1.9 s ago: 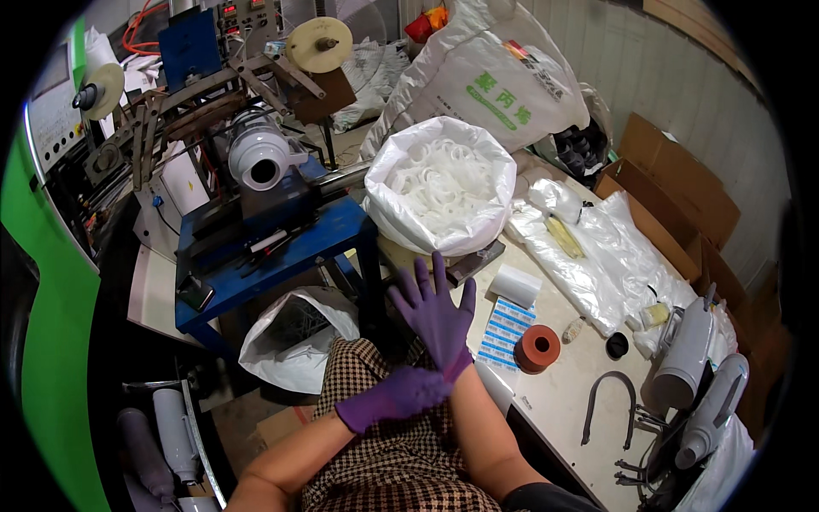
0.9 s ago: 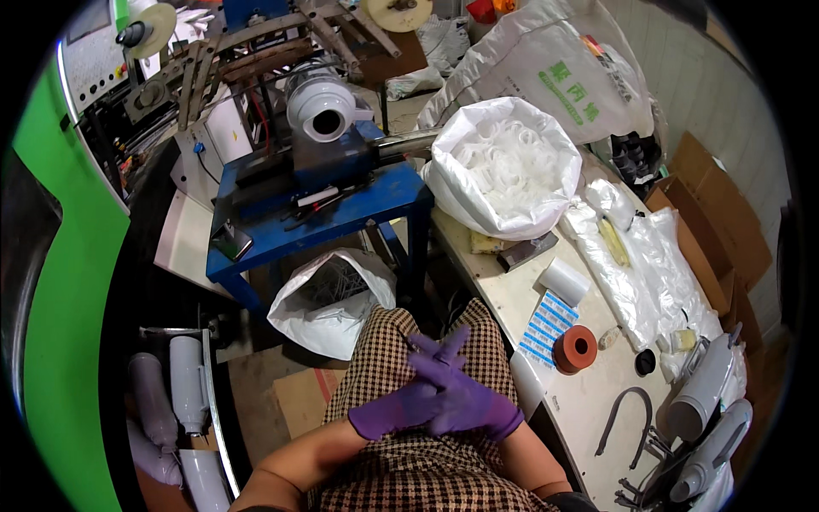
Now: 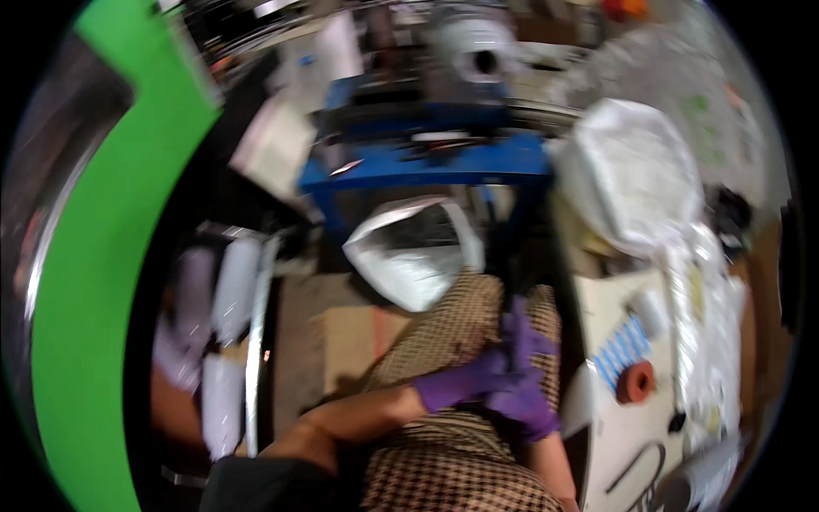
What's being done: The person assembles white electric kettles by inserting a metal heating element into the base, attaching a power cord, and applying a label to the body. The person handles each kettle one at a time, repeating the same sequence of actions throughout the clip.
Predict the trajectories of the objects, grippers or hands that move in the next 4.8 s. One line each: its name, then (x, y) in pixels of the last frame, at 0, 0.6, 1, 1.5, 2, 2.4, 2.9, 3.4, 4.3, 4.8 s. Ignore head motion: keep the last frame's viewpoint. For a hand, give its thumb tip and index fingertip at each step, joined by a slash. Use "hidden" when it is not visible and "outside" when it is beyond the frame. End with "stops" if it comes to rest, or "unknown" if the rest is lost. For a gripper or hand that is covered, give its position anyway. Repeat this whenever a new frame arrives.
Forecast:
white plastic kettle body: (223, 404) (221, 401) (223, 380) (256, 340) (350, 344) (430, 319) (440, 310) (472, 278) (445, 305) (435, 315)
thin white plastic sprue: hidden hidden hidden (281, 349) (459, 359) (449, 340) (470, 360) hidden hidden hidden
left hand: (521, 368)/(540, 334) (207, 439)/(219, 432) (190, 426)/(202, 414) (288, 363)/(274, 353) (455, 365)/(452, 305) (449, 345)/(442, 304) (476, 361)/(485, 331) (462, 322)/(458, 282) (437, 338)/(429, 298) (425, 336)/(418, 295)
right hand: (471, 400)/(511, 312) (481, 368)/(468, 348) (492, 356)/(486, 329) (441, 363)/(438, 334) (467, 346)/(464, 324) (429, 385)/(441, 350) (446, 391)/(452, 365) (494, 395)/(501, 366) (675, 191)/(678, 182) (463, 351)/(472, 346)

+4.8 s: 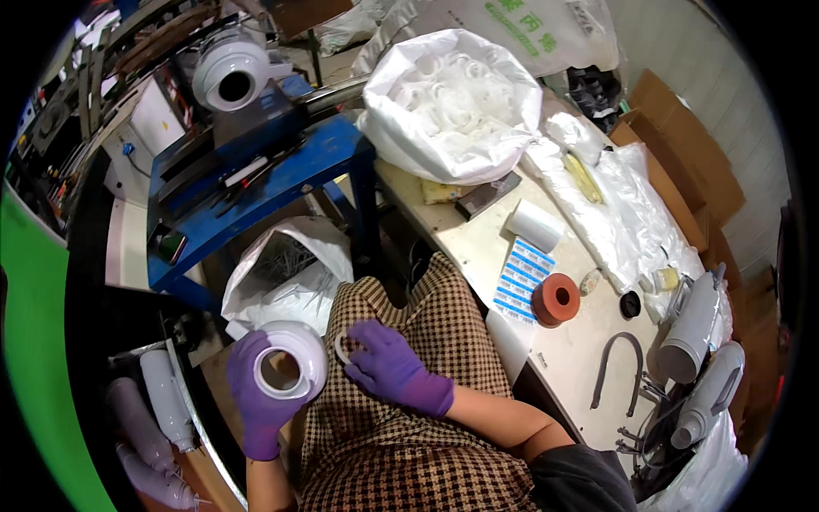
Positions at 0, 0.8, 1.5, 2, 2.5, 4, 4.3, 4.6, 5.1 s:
white plastic kettle body: (287, 358) (296, 343) (299, 329) (285, 334) (290, 333) (298, 321) (292, 315) (294, 321) (285, 306)
red-brown rubber roller: (555, 298) (555, 298) (555, 298) (555, 298) (555, 298) (555, 298) (555, 298) (586, 322) (599, 331)
white silicone ring: (346, 347) (302, 375) (313, 365) (324, 354) (336, 355) (329, 346) hidden hidden hidden
left hand: (308, 372)/(275, 341) (331, 369)/(303, 331) (343, 365)/(323, 330) (347, 361)/(327, 323) (355, 362)/(338, 331) (349, 357)/(336, 319) (324, 352)/(309, 322) (304, 353)/(285, 320) (308, 360)/(281, 333)
right hand: (350, 367)/(357, 358) (321, 386)/(312, 376) (319, 369)/(316, 361) (326, 369)/(319, 361) (348, 384)/(332, 372) (332, 373)/(326, 357) (436, 348)/(442, 320) (583, 347)/(590, 325) (521, 230)/(523, 213)

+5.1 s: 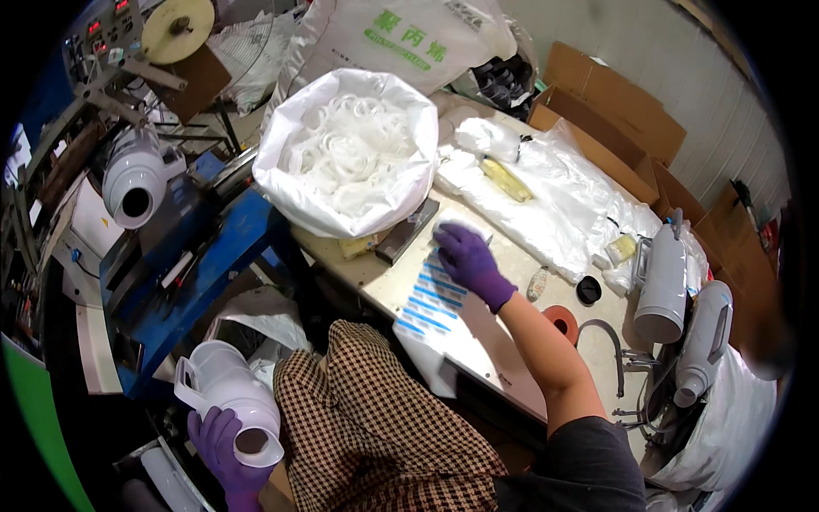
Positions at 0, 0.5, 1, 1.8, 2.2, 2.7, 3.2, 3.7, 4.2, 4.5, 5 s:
white plastic kettle body: (234, 401) (239, 375) (282, 369) (342, 369) (342, 371) (352, 384) (201, 404) (112, 383) (153, 439) (162, 437) (121, 344)
white plastic kettle body: (136, 179) (136, 179) (136, 179) (136, 179) (136, 179) (136, 179) (136, 179) (136, 179) (136, 179) (137, 176) (408, 320)
roll of blue barcode labels: (458, 238) (476, 231) (463, 212) stops
small blue barcode sticker: hidden hidden hidden (454, 331) (373, 310) (404, 294) hidden hidden hidden hidden (83, 279)
left hand: (271, 442)/(237, 426) (303, 449)/(277, 437) (323, 467)/(331, 464) (360, 461)/(394, 461) (373, 471)/(405, 470) (366, 487)/(377, 478) (229, 504)/(197, 474) (155, 481)/(127, 465) outside/(172, 511) outside/(181, 510) (151, 442)/(116, 420)
right hand: (441, 256)/(437, 239) (479, 341)/(472, 318) (461, 234)/(448, 192) (453, 338)/(456, 327) (386, 308)/(390, 308) (400, 285)/(396, 278) (238, 282)/(222, 234) (178, 283)/(147, 245) (174, 231)/(158, 210) (178, 225)/(166, 200) (432, 242)/(443, 215)

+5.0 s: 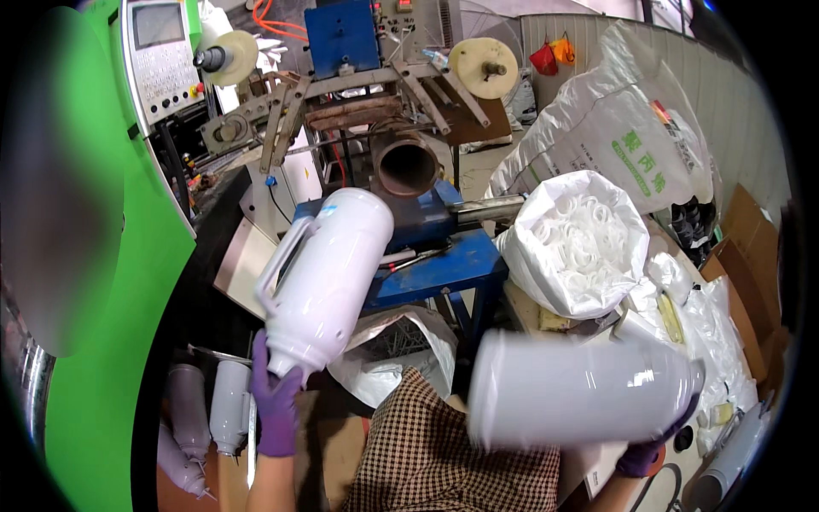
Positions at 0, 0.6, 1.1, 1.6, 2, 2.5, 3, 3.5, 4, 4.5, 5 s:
white plastic kettle body: (328, 282) (397, 156) (405, 170) stops
white plastic kettle body: (582, 392) (593, 477) (563, 482) (562, 466) (567, 441) (486, 413) (452, 435) (431, 437) (450, 435) stops
grey U-shaped handle: (672, 467) (672, 467) (672, 467) (672, 467) (672, 467) (672, 467) (609, 403) (444, 260) (414, 246) (466, 277) (470, 273)
left hand: (299, 370)/(267, 331) (417, 187)/(434, 166) (478, 248)/(497, 223) (415, 407)/(409, 395) (493, 333)/(499, 328) (505, 320)/(509, 308) (448, 335)/(459, 338) (395, 341)/(425, 335) (450, 340)/(462, 347) (439, 356)/(450, 357) (429, 352)/(445, 356)
right hand: (619, 344)/(635, 327) (640, 439)/(653, 426) (645, 453)/(655, 440) (638, 459)/(646, 444) (615, 427)/(624, 406) (638, 460)/(654, 450) (691, 459)/(714, 434) (498, 318)/(476, 335) (474, 380)/(479, 379) (511, 340)/(507, 357) (505, 374)/(502, 370)

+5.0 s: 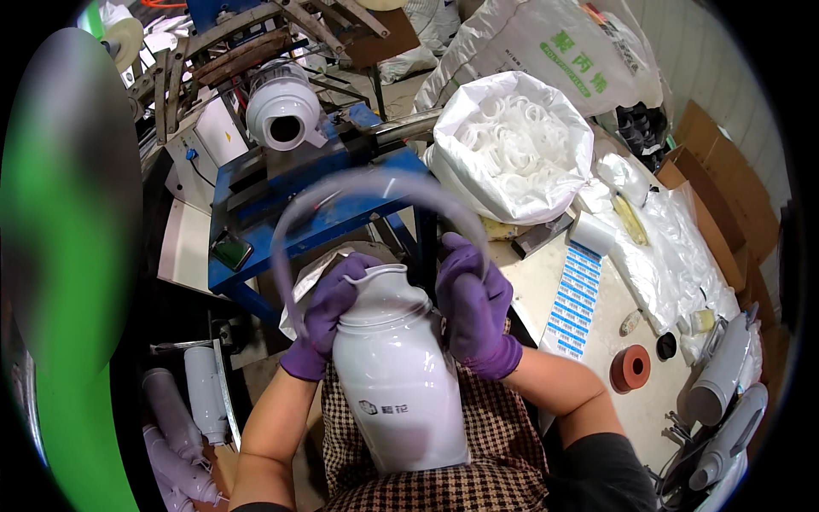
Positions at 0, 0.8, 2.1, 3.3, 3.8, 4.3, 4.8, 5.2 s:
white plastic kettle body: (397, 374) (416, 358) (417, 371) (546, 320) (715, 279) hidden hidden hidden
grey U-shaped handle: (375, 183) (406, 171) (449, 177) (683, 204) hidden hidden hidden hidden
left hand: (353, 283)/(376, 284) (369, 252)/(368, 239) (344, 239)/(383, 222) (296, 326)/(301, 312) (276, 398)/(278, 406) (295, 422)/(294, 420) (226, 449)/(234, 448) (202, 423)/(203, 432)
right hand: (441, 293)/(437, 289) (455, 230)/(440, 227) (521, 254)/(457, 235) (644, 276)/(631, 249) (669, 324)/(682, 309) (676, 156)/(672, 143) (509, 331)/(500, 325) (496, 346)/(490, 339)

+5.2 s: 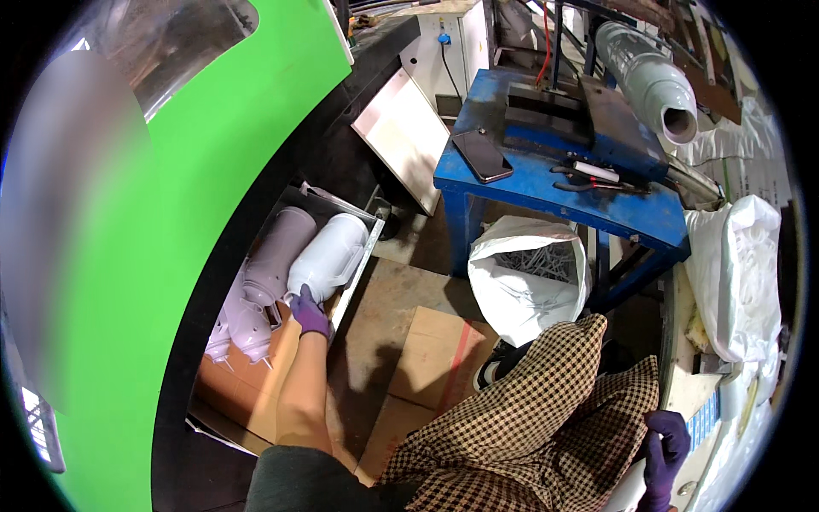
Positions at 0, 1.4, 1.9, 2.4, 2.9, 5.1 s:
white plastic kettle body: (328, 257) (495, 340) (547, 302) (546, 312) (538, 308) (546, 352)
white plastic kettle body: (247, 320) (247, 320) (247, 320) (247, 320) (274, 317) (292, 342)
white plastic kettle body: (219, 337) (219, 337) (219, 337) (219, 337) (234, 336) (279, 436)
left hand: (305, 286)/(297, 291) (539, 418)/(573, 376) (584, 352)/(613, 324) (322, 319)/(292, 298) (273, 343)/(248, 343) (522, 368)/(522, 326)
right hand: (651, 438)/(651, 428) (521, 426)/(532, 398) (550, 392)/(559, 351) (583, 353)/(589, 339) (562, 347)/(568, 335) (758, 303)/(763, 300)

